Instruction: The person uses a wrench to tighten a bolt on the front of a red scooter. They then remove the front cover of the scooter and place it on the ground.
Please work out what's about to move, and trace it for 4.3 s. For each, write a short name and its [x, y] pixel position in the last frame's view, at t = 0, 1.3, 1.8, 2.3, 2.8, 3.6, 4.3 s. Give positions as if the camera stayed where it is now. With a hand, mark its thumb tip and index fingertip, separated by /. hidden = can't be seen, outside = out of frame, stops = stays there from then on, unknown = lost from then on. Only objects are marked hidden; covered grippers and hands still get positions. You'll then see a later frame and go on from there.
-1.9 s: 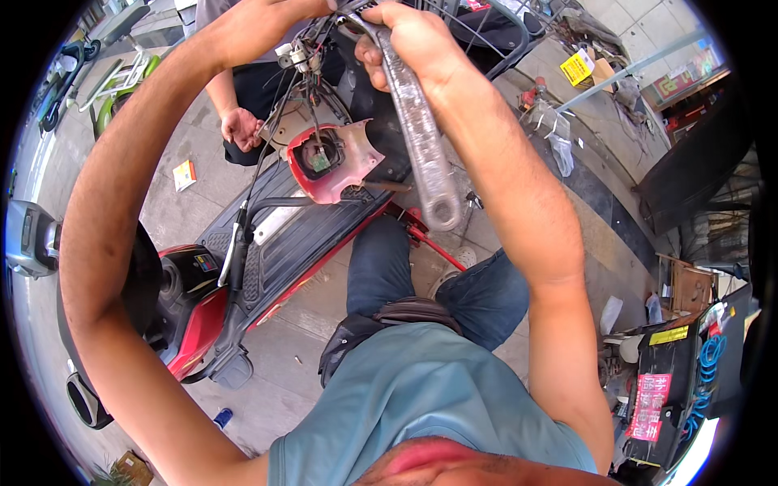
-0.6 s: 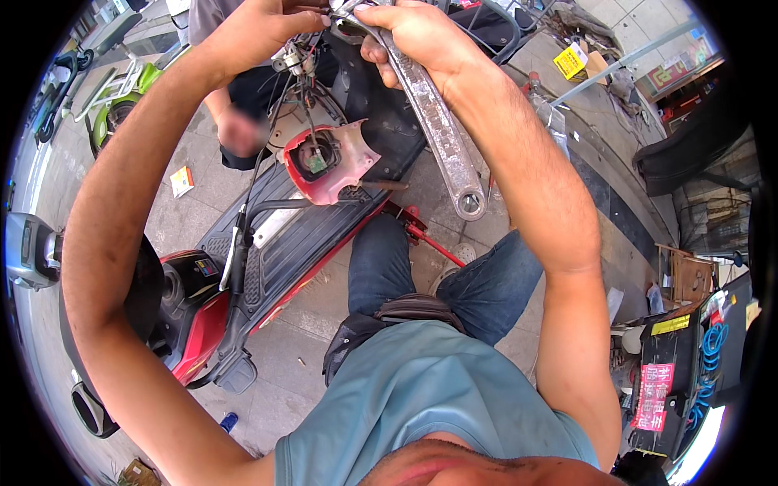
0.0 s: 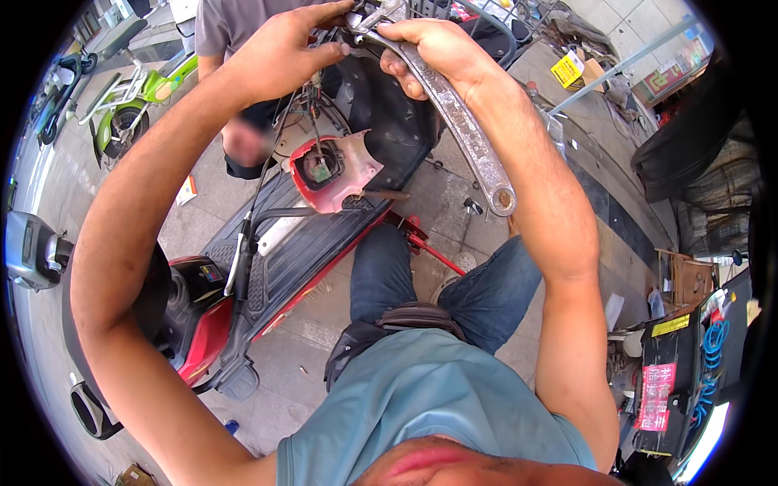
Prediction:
large silver adjustable wrench: [447, 103] [441, 90] [335, 120] [261, 71] [265, 6] outside outside
metal steering stem nut: [357, 24] [373, 1] hidden hidden hidden [353, 8] [359, 10]
left hand: [334, 46]/[349, 2] [364, 39]/[360, 0] [352, 29]/[347, 15] [272, 96]/[270, 84] [262, 18]/outside [243, 17]/outside [319, 53]/[320, 3]
right hand: [384, 30]/[374, 49] [385, 6]/[381, 25] [345, 17]/[332, 29] [321, 8]/[294, 32] [303, 4]/outside outside outside

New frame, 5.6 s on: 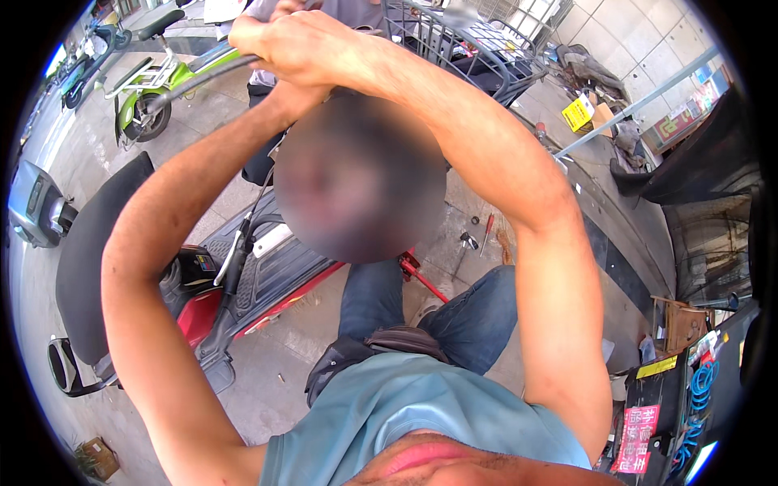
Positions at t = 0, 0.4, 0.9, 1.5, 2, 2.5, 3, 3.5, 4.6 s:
large silver adjustable wrench: [237, 63] [289, 26] [374, 14] [306, 121] [335, 20] [448, 13] [248, 65] [270, 69] [280, 117]
left hand: [344, 68]/[349, 40] [363, 39]/[361, 43] [330, 28]/[349, 25] [393, 52]/[362, 44] [361, 38]/[360, 38] [356, 57]/[340, 34] [349, 50]/[356, 47] [358, 42]/[346, 35] [380, 62]/[316, 46]
right hand: [255, 63]/[268, 58] [227, 27]/[245, 31] outside [302, 152]/[303, 144] [219, 17]/[228, 17] outside [218, 86]/[214, 79] [195, 122]/[209, 104] [269, 220]/[260, 185]

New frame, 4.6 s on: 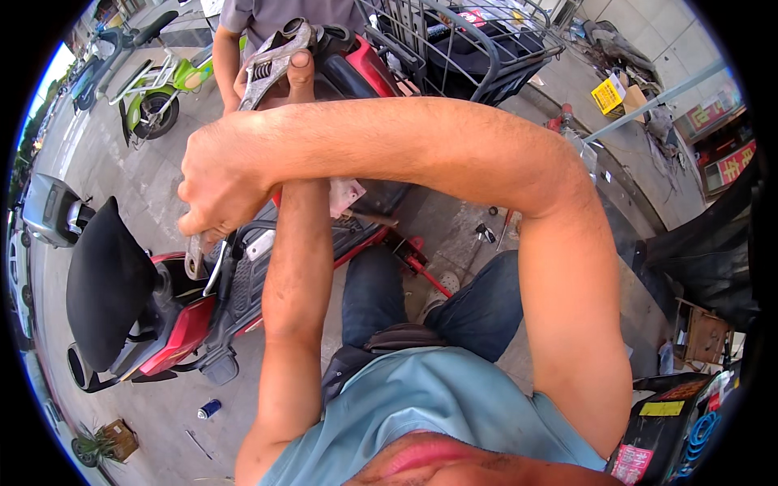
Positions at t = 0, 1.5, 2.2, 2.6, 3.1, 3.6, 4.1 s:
large silver adjustable wrench: [231, 134] [292, 154] [177, 103] outside outside [248, 141] [234, 21]
metal steering stem nut: [295, 32] [304, 27] hidden hidden [313, 26] [300, 31] hidden
left hand: [330, 54]/[267, 45] [289, 53]/[274, 27] [289, 50]/[295, 34] [271, 21]/[308, 7] [276, 21]/[313, 6] [281, 56]/[291, 36] [337, 36]/[334, 37]
right hand: [226, 246]/[219, 207] [249, 131]/[265, 110] [174, 135]/[191, 106] [207, 9]/[227, 6] outside [238, 167]/[229, 159] [211, 43]/[225, 37]

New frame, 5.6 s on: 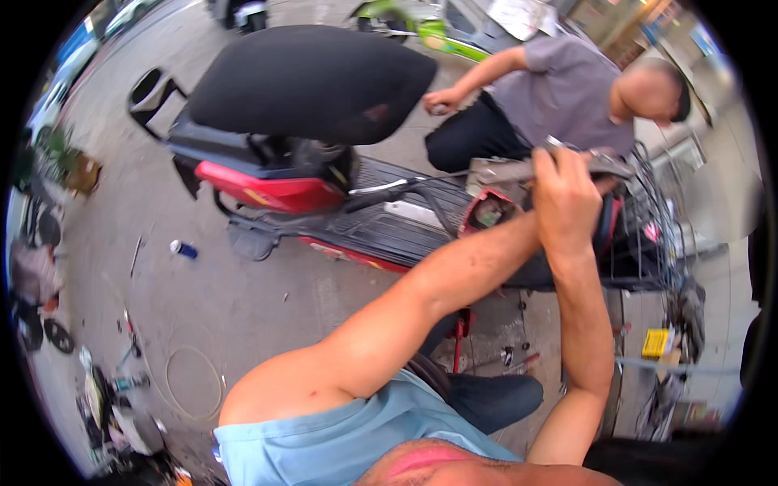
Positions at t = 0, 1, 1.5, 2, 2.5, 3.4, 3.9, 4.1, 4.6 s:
large silver adjustable wrench: [547, 168] [541, 105] [602, 117] [654, 163] [544, 156] [646, 152] [553, 169] [543, 114] [635, 145]
metal steering stem nut: hidden [606, 152] [601, 144] [615, 154] [620, 162] [605, 147] [622, 165] [604, 151] [605, 152]
left hand: [612, 175]/[607, 151] [597, 162]/[596, 149] [594, 137]/[603, 145] [606, 153]/[615, 149] [536, 133]/[535, 120] [614, 178]/[601, 148] [606, 170]/[588, 153] [618, 181]/[609, 157] [615, 181]/[598, 152]
right hand: [543, 170]/[546, 160] [496, 92]/[507, 87] [580, 55]/[577, 63] [691, 151]/[691, 149] [546, 157]/[550, 151] [678, 136]/[674, 132] [554, 166]/[557, 163] [526, 111]/[531, 113] [669, 112]/[662, 111]

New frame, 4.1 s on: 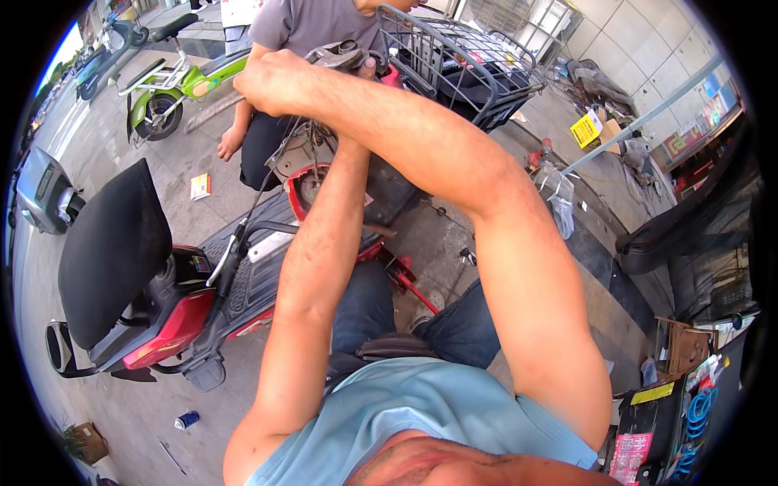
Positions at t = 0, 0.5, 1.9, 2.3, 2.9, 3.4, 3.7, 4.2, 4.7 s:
large silver adjustable wrench: [270, 83] [376, 16] [345, 44] [436, 25] [342, 48] [379, 44] [272, 109] [341, 49] [361, 52]
left hand: [375, 62]/[355, 51] [378, 63]/[344, 57] [375, 63]/[343, 58] [376, 60]/[341, 55] [387, 65]/[354, 62] [365, 61]/[335, 56] [371, 63]/[349, 56] [373, 66]/[342, 62] [370, 60]/[343, 53]
right hand: [254, 97]/[262, 92] outside outside/[274, 2] [443, 1]/outside [257, 35]/[261, 33] outside [305, 76]/[304, 70] [257, 19]/[258, 18] [407, 1]/outside

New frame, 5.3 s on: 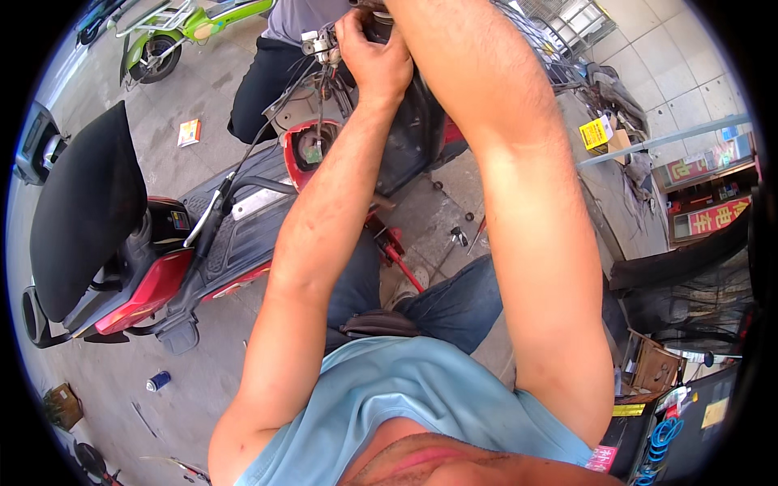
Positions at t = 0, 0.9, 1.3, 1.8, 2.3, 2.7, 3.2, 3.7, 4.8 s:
large silver adjustable wrench: [339, 16] [247, 53] outside outside [506, 37] outside outside [403, 101] outside
metal steering stem nut: hidden hidden [381, 3] [391, 3] [398, 3] [395, 5] [393, 6] [390, 2] [383, 10]
left hand: [407, 23]/[371, 13] [410, 29]/[388, 16] [404, 21]/[364, 13] [411, 20]/[373, 10] [415, 24]/[384, 2] [413, 33]/[389, 20] [415, 18]/[373, 6] [407, 23]/[378, 6] [413, 20]/[372, 5]
right hand: outside [278, 34]/[280, 24] outside outside [472, 24]/[493, 8] outside outside [385, 52]/[383, 31] outside

